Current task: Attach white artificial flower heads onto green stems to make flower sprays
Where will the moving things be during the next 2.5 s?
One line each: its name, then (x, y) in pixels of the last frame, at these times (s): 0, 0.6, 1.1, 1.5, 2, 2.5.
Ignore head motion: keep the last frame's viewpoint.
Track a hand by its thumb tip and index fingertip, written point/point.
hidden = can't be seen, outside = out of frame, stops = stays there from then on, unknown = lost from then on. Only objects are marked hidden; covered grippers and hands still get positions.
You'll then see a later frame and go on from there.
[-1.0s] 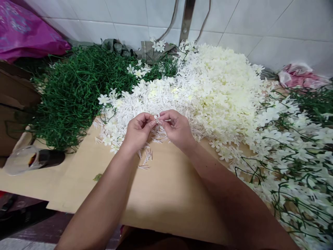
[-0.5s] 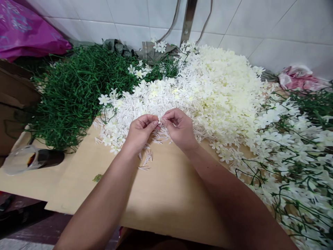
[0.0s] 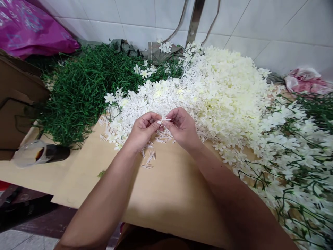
white artificial flower head: (163, 121) (162, 121) (161, 119) (161, 121) (165, 128) (163, 127)
left hand: (167, 122)/(159, 120) (164, 120)/(157, 124) (163, 118)/(156, 121) (163, 119)/(157, 121) (166, 126)/(161, 128) (163, 127)/(159, 128)
right hand: (162, 122)/(168, 120) (164, 120)/(167, 124) (162, 120)/(164, 126) (166, 119)/(169, 123) (163, 122)/(169, 124) (163, 140)/(164, 126)

